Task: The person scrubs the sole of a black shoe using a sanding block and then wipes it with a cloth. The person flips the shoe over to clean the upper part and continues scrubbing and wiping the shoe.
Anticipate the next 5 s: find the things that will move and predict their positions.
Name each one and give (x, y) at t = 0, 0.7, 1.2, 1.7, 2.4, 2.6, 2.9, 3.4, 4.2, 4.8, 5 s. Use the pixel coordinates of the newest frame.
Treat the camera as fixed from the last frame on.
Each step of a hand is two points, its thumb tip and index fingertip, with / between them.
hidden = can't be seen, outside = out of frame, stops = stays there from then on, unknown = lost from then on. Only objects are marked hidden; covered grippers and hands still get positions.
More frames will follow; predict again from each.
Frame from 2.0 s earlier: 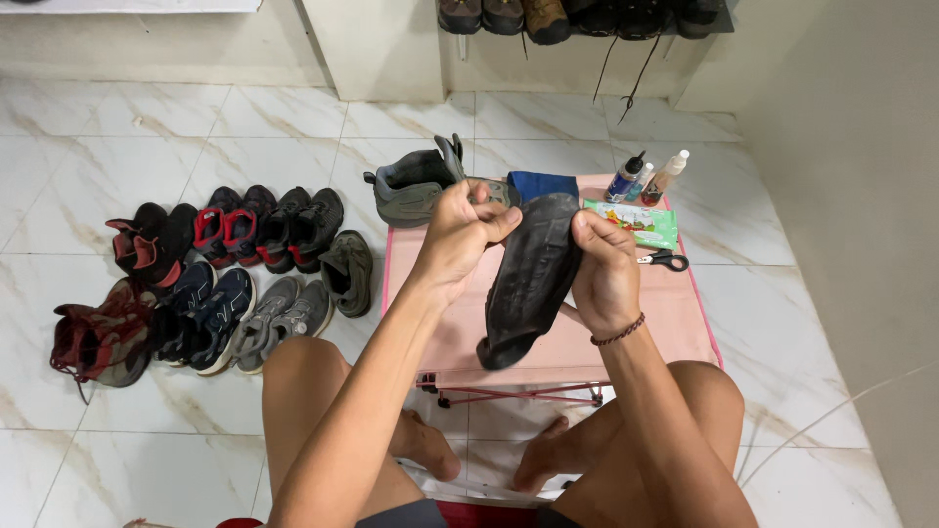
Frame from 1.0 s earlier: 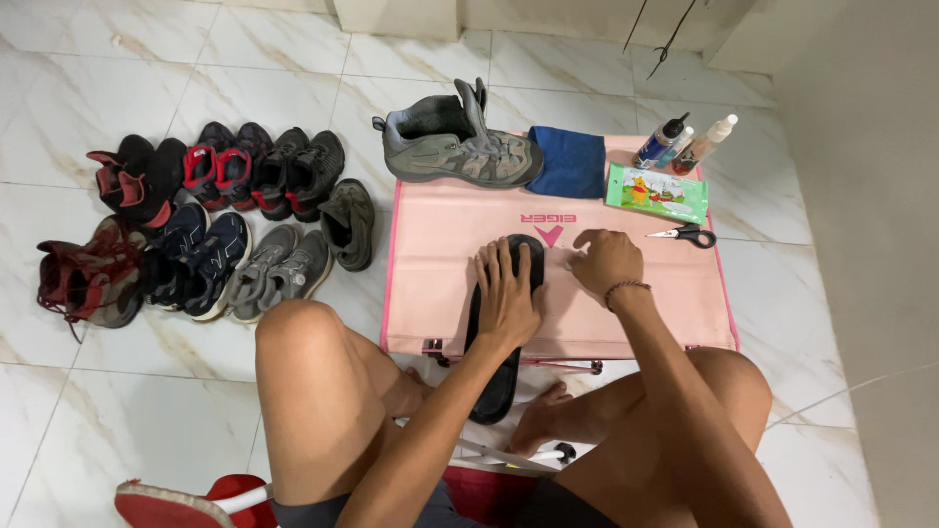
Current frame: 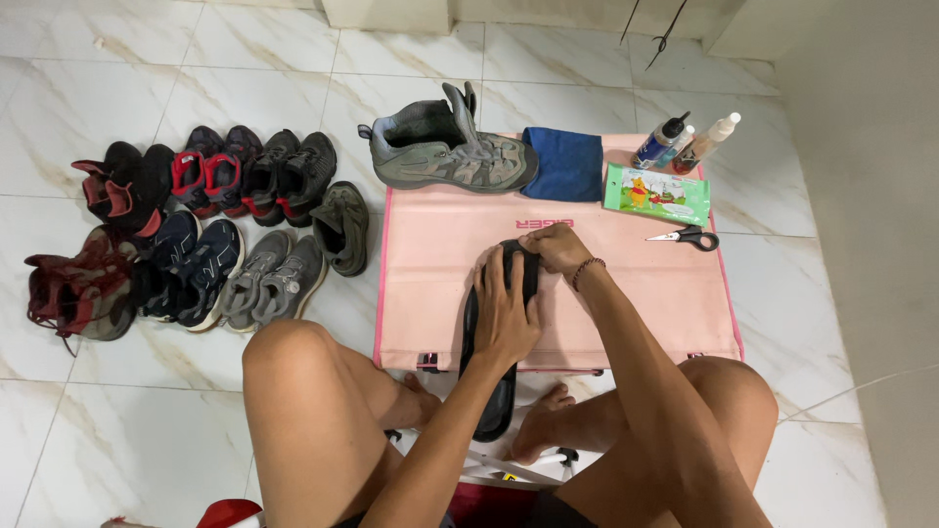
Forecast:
folded piece of sandpaper: (603, 293) (603, 293) (569, 241) (515, 243) (522, 246) (507, 248) (510, 249) (507, 246) (518, 253) stops
left hand: (536, 296)/(522, 253) (536, 299)/(536, 278) (528, 300)/(536, 276) (530, 304)/(539, 279) (528, 303)/(540, 281) (529, 307)/(540, 286) (530, 307)/(541, 286) (530, 303)/(539, 287) (529, 300)/(538, 281) (528, 295)/(534, 270) (528, 298)/(533, 270)
right hand: (526, 242)/(521, 244) (594, 248)/(594, 239) (577, 258)/(574, 245) (526, 250)/(529, 253) (528, 257)/(537, 262) (513, 258)/(522, 265) (521, 258)/(527, 265) (519, 251)/(525, 259) (533, 258)/(539, 265) (532, 253)/(526, 253) (531, 250)/(527, 248)

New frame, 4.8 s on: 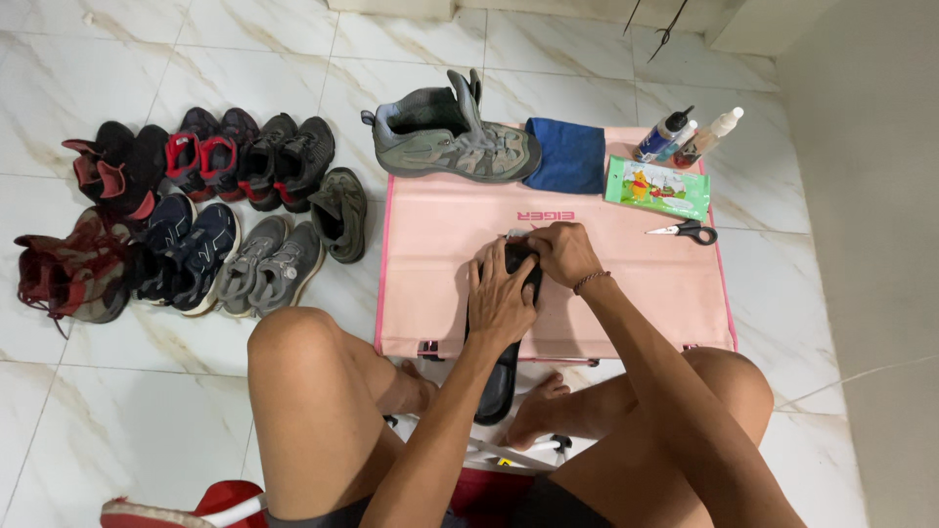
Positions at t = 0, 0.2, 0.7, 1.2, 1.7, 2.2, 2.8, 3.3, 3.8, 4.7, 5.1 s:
right hand: (533, 243)/(527, 243) (532, 240)/(528, 238) (535, 232)/(530, 230) (524, 243)/(521, 243) (524, 227)/(522, 225) (534, 230)/(530, 227) (541, 242)/(544, 249) (522, 245)/(520, 248) (517, 243)/(513, 246) (526, 245)/(529, 252) (533, 249)/(540, 254)

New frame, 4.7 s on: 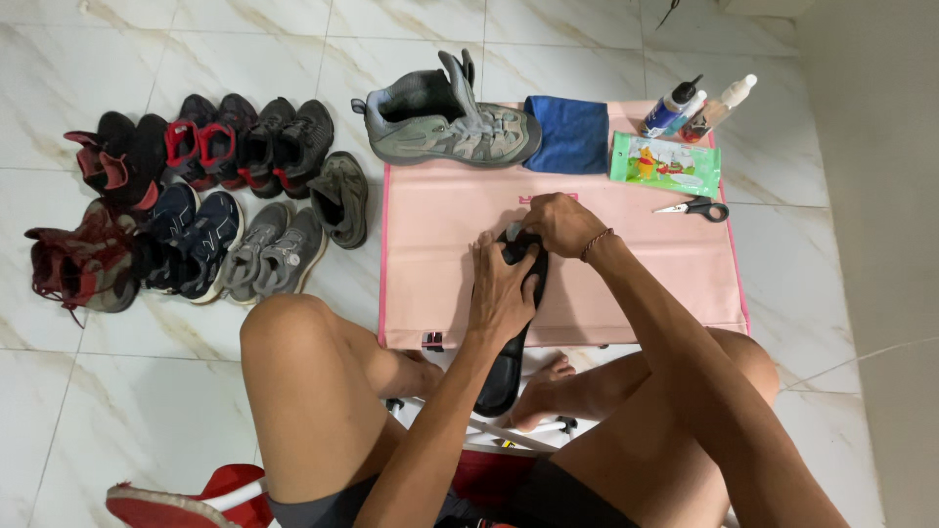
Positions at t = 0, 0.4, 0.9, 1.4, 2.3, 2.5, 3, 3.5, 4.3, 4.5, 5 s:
black rubber shoe sole: (508, 320) (508, 322) (511, 317) (505, 310) (508, 308) (524, 295) (540, 284) (531, 280) (544, 279) (543, 273) (551, 266)
folded piece of sandpaper: (515, 230) (522, 230) (563, 200) (581, 194) (519, 199) (535, 188) (550, 176) (544, 177) (550, 170) (568, 162) (563, 151)
left hand: (537, 276)/(537, 247) (540, 278)/(538, 251) (538, 276)/(539, 246) (506, 223)/(503, 228) (491, 234)/(505, 220) (509, 215)/(525, 204) (526, 198)/(527, 199) (519, 188)/(522, 195) (528, 187)/(531, 189) (529, 183)/(534, 185) (526, 178)/(532, 181)
right hand: (528, 227)/(531, 234) (535, 231)/(543, 237) (569, 204)/(566, 204) (581, 185)/(581, 177) (511, 212)/(508, 206) (524, 202)/(521, 195) (539, 191)/(538, 185) (535, 190)/(534, 186) (542, 186)/(540, 183) (574, 166)/(572, 162) (563, 160)/(559, 156)

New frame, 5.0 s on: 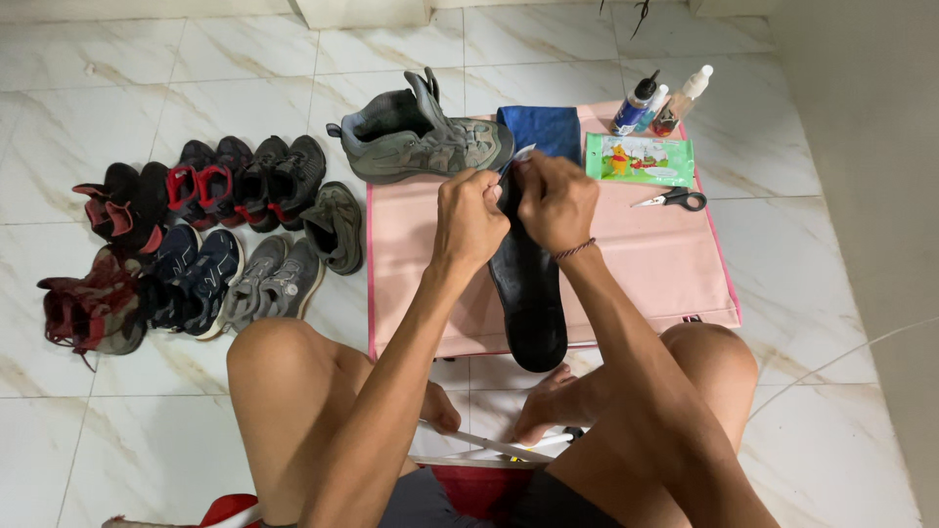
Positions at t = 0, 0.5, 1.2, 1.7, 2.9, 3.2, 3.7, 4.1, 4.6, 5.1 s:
black rubber shoe sole: (528, 268) (515, 274) (511, 273) (514, 273) (509, 277) (491, 269) (504, 269) (508, 281) (513, 291) (507, 299)
folded piece of sandpaper: (525, 155) (512, 161) (569, 179) (545, 160) (545, 190) (561, 194) (525, 209) (488, 202) (476, 211) (479, 230)
left hand: (494, 186)/(500, 187) (487, 190)/(494, 193) (482, 193)/(487, 186) (505, 178)/(505, 182) (495, 177)/(497, 184) (435, 192)/(440, 193) (463, 200)/(459, 193) (466, 207)/(470, 202) (462, 215)/(468, 208) (462, 216)/(470, 211)
right hand: (526, 164)/(522, 160) (505, 175)/(502, 169) (573, 165)/(559, 145) (526, 168)/(529, 169) (539, 166)/(537, 177) (553, 178)/(549, 168) (517, 217)/(523, 194) (490, 211)/(487, 209) (489, 225)/(484, 231) (483, 243)/(483, 249)

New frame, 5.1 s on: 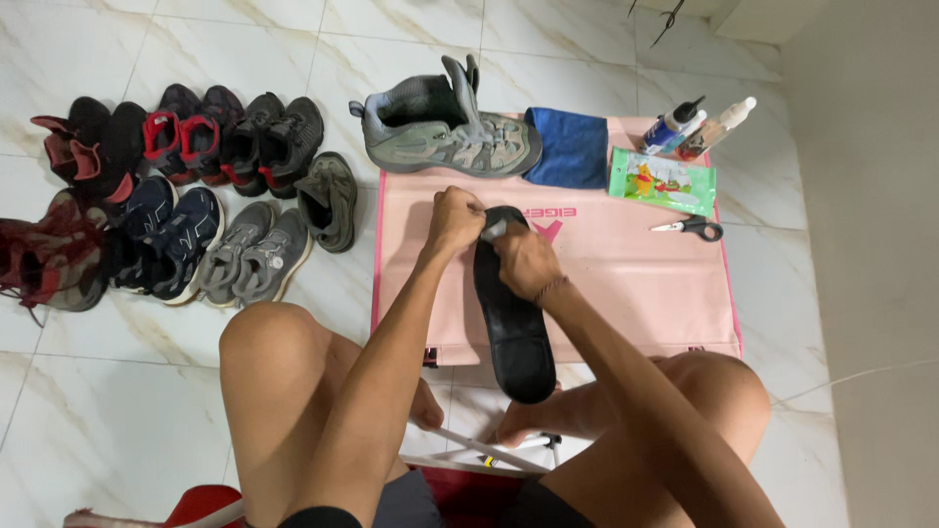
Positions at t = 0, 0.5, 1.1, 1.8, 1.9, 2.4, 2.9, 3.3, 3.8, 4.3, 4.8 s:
folded piece of sandpaper: (496, 230) (491, 250) (495, 253) (505, 232) (505, 240) (496, 263) (492, 276) (496, 265) (487, 271) (501, 251) (497, 229)
left hand: (479, 213)/(487, 208) (483, 209)/(488, 206) (494, 217)/(497, 213) (493, 225)/(500, 220) (495, 226)/(500, 220) (492, 222)/(499, 217) (484, 216)/(494, 209) stops
right hand: (498, 245)/(497, 251) (491, 272)/(489, 280) (496, 267)/(497, 270) (501, 249)/(502, 253) (500, 257)/(501, 263) (497, 283)/(501, 287) (492, 294)/(498, 297) (494, 284)/(500, 289) (488, 289)/(494, 294) (498, 269)/(502, 273) (492, 244)/(497, 250)

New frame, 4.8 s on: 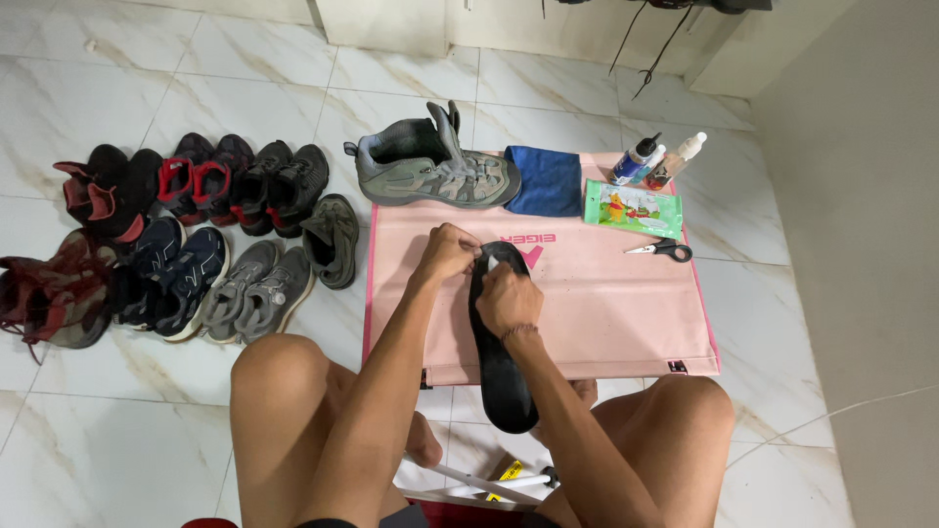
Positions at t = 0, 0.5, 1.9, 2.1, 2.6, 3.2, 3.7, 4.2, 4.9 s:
folded piece of sandpaper: (493, 265) (495, 277) (497, 265) (495, 288) (555, 273) (508, 276) (508, 247) (491, 258) (489, 264)
left hand: (478, 253)/(482, 247) (479, 255)/(483, 250) (498, 328)/(483, 297) (491, 325)/(484, 299) (498, 326)/(482, 295) (503, 332)/(480, 292) (511, 334)/(482, 294) stops
right hand: (488, 279)/(493, 285) (491, 294)/(495, 300) (505, 278)/(505, 277) (504, 300)/(507, 305) (567, 267)/(563, 249) (513, 293)/(505, 283) (520, 251)/(509, 247) (496, 273)/(488, 271) (499, 267)/(489, 271)

